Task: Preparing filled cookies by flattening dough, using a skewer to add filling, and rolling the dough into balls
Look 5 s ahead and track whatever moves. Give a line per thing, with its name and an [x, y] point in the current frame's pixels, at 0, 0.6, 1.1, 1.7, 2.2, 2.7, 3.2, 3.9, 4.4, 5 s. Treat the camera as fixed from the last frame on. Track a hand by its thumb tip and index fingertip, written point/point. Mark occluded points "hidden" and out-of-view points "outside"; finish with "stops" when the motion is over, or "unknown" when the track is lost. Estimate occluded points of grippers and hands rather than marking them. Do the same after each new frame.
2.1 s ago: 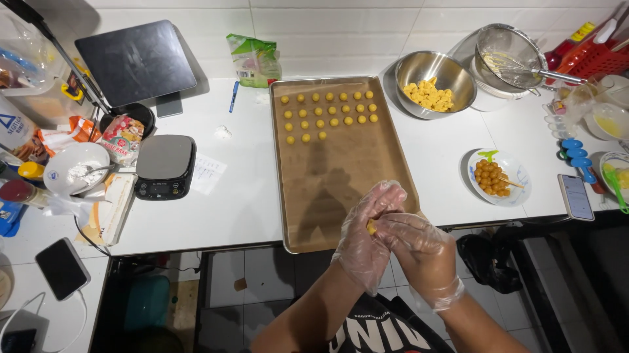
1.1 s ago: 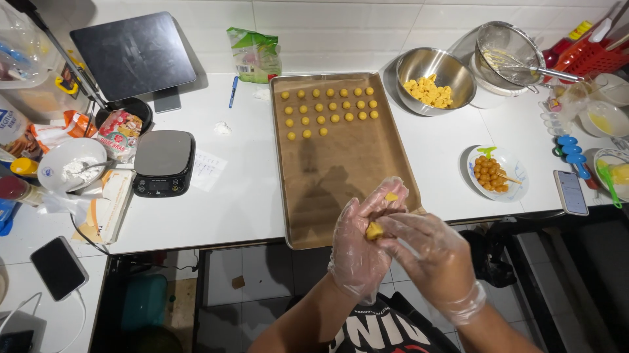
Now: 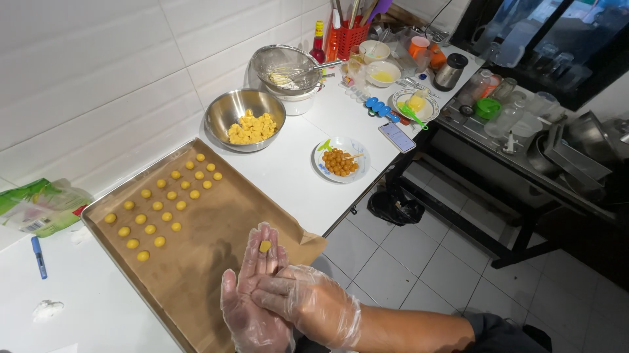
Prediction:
yellow dough piece: hidden [288, 250] [295, 237] [299, 247] [294, 261] [288, 271] [277, 272] [275, 268] [255, 276] [264, 252]
small yellow dough bit: [265, 246] [291, 213] [295, 194] [301, 203] [292, 218] [287, 225] [277, 229] [276, 231] [251, 240] [243, 226]
left hand: [225, 272]/[258, 233] [264, 225]/[283, 196] [267, 208]/[288, 178] [268, 217]/[295, 185] [259, 236]/[285, 199] [248, 244]/[280, 205] [241, 244]/[273, 207] [237, 248]/[270, 212] [225, 255]/[242, 230] [236, 246]/[233, 216]
right hand: [261, 299]/[253, 294] [286, 258]/[283, 253] [301, 235]/[293, 237] [301, 244]/[288, 235] [296, 258]/[291, 256] [286, 256]/[279, 251] [274, 263]/[262, 247] [275, 289]/[258, 246] [376, 157]/[371, 152] [368, 167]/[368, 150]

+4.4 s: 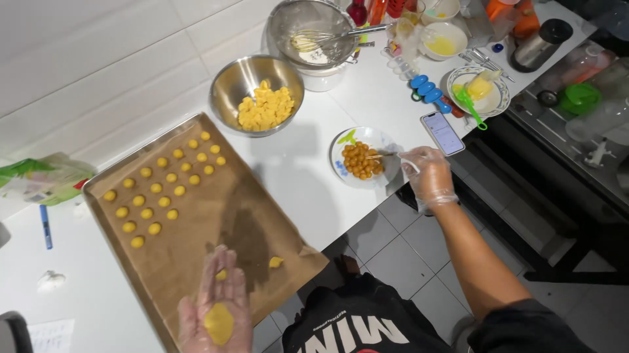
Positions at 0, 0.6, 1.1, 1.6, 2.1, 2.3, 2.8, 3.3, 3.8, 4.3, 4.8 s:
yellow dough piece: [218, 323] [232, 296] [238, 287] [233, 287] [232, 284] [255, 258] [302, 214] [308, 208] [325, 189] [338, 177] [336, 177]
small yellow dough bit: [221, 275] [214, 257] [216, 247] [213, 248] [215, 244] [243, 221] [302, 183] [308, 177] [326, 158] [341, 139] [339, 138]
wooden skewer: [379, 155] [383, 153] [381, 168] [380, 167] [373, 172] [371, 175] [374, 166] [372, 166] [374, 161] [359, 164] [363, 154]
left hand: [185, 295]/[213, 259] [198, 287]/[201, 245] [202, 273]/[202, 240] [196, 274]/[197, 240] [196, 271]/[200, 235] [221, 243]/[229, 209] [273, 198]/[294, 173] [279, 193]/[300, 168] [293, 174]/[322, 148] [299, 154]/[334, 125] [301, 152]/[333, 123]
right hand: [404, 163]/[399, 156] [394, 169]/[397, 148] [390, 168]/[393, 167] [389, 168]/[387, 166] [381, 171]/[378, 167] [374, 177]/[376, 173] [386, 168]/[381, 166] [382, 163]/[377, 165] [382, 159]/[374, 160] [372, 162]/[361, 163] [379, 162]/[343, 164]

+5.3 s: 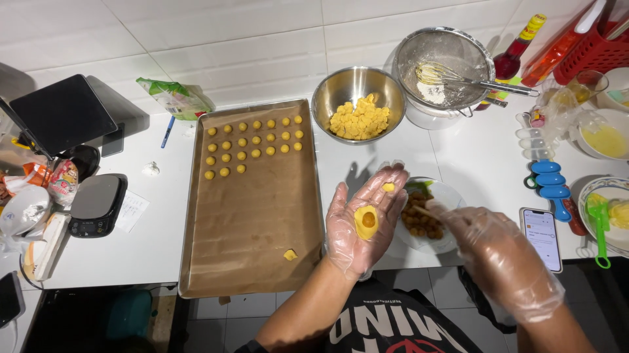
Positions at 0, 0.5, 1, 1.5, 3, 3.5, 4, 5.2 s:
yellow dough piece: [366, 223] [363, 238] [354, 243] [295, 247] [204, 290] [174, 300] [176, 307] [156, 321]
small yellow dough bit: [388, 186] [387, 204] [372, 210] [346, 211] hidden [136, 310] [147, 319] [178, 319]
wooden skewer: [423, 210] hidden hidden hidden [457, 210] stops
orange-brown filling ball: [369, 220] [366, 235] [358, 241] [299, 245] [205, 287] hidden hidden hidden
left hand: [344, 183]/[388, 170] [337, 200]/[382, 185] [331, 205]/[373, 191] [273, 207]/[317, 193] [192, 243]/[220, 235] [154, 254]/[210, 240] [162, 255]/[209, 248] [138, 273]/[182, 246]
right hand: [456, 235]/[432, 204] [419, 214]/[423, 192] [375, 209]/[370, 201] [348, 208]/[340, 200] [164, 296]/[157, 295] [148, 315]/[143, 304] [155, 320]/[150, 310] [176, 327]/[184, 305]

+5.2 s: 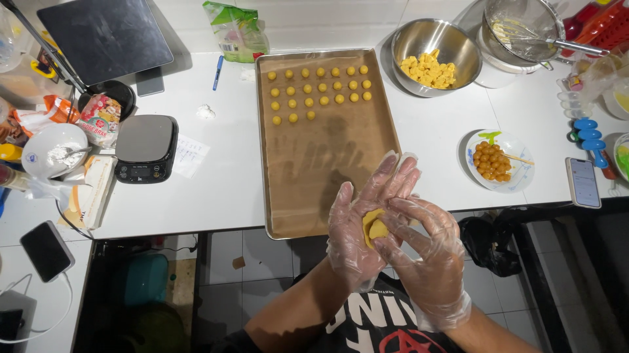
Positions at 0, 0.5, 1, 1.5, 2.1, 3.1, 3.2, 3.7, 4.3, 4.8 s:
yellow dough piece: [374, 227] [379, 224] [386, 223] [402, 201] [410, 177] [407, 177] [407, 175] [407, 169] [401, 171] [402, 174]
left hand: [347, 183]/[396, 155] [349, 176]/[396, 154] [357, 184]/[374, 168] [364, 167]/[382, 168] [418, 185]/[404, 171] [412, 189]/[402, 175] [410, 188]/[402, 175] [408, 181]/[401, 170] [410, 182]/[394, 158] [405, 185]/[393, 167]
right hand: [376, 237]/[383, 216] [404, 226]/[402, 197] [390, 233]/[391, 212] [407, 206]/[400, 194] [418, 175]/[411, 167] [415, 185]/[408, 177] [415, 184]/[410, 176] [411, 181]/[410, 172] [407, 183]/[404, 173] [411, 185]/[414, 171]

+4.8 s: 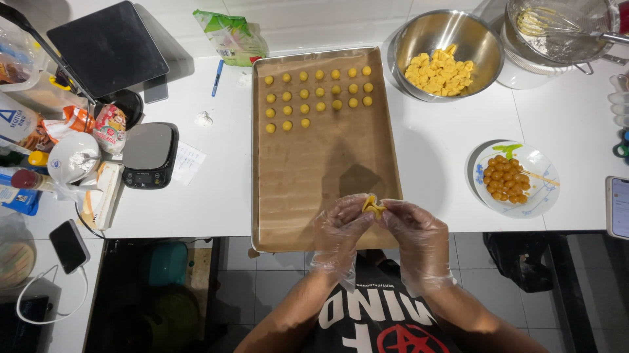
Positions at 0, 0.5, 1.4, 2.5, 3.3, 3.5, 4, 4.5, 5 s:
yellow dough piece: [372, 206] [370, 210] [370, 211] [374, 224] [341, 231] [325, 235] [319, 236] [343, 229] [370, 219]
left hand: [375, 218]/[365, 197] [373, 217]/[369, 201] [374, 213]/[373, 199] [371, 231]/[369, 208] [336, 237]/[343, 221] [324, 236]/[333, 223] [319, 235]/[330, 224] [338, 233]/[344, 215] [373, 233]/[367, 202]
right hand: [380, 219]/[385, 203] [374, 222]/[377, 206] [379, 225]/[378, 206] [379, 229]/[379, 215] [350, 240]/[349, 231] [332, 253]/[327, 248] [326, 248]/[316, 244] [370, 247]/[364, 237] [387, 234]/[381, 211]

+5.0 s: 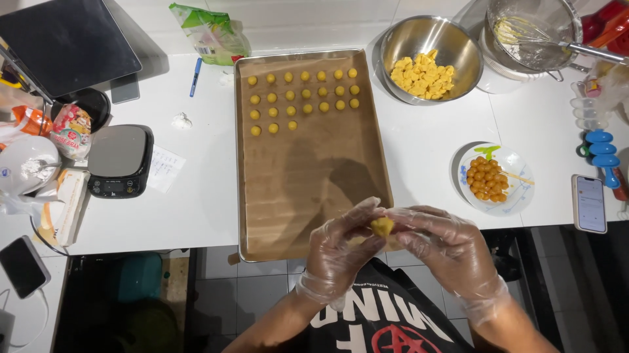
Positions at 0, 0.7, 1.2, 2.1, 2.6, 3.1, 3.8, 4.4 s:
yellow dough piece: [381, 227] [375, 209] [382, 209] [388, 229] [417, 206] [399, 210] hidden hidden
left hand: [385, 240]/[378, 209] [368, 212]/[373, 196] [382, 224]/[380, 201] [382, 231]/[387, 208] [368, 212]/[387, 177] [374, 165]/[415, 147] [377, 194]/[421, 156] [363, 220]/[384, 164]
right hand: [398, 241]/[391, 217] [398, 223]/[399, 194] [387, 223]/[387, 217] [401, 237]/[403, 218] [412, 216]/[419, 199] [469, 227]/[453, 149] [429, 258]/[434, 170] [413, 288]/[366, 214]

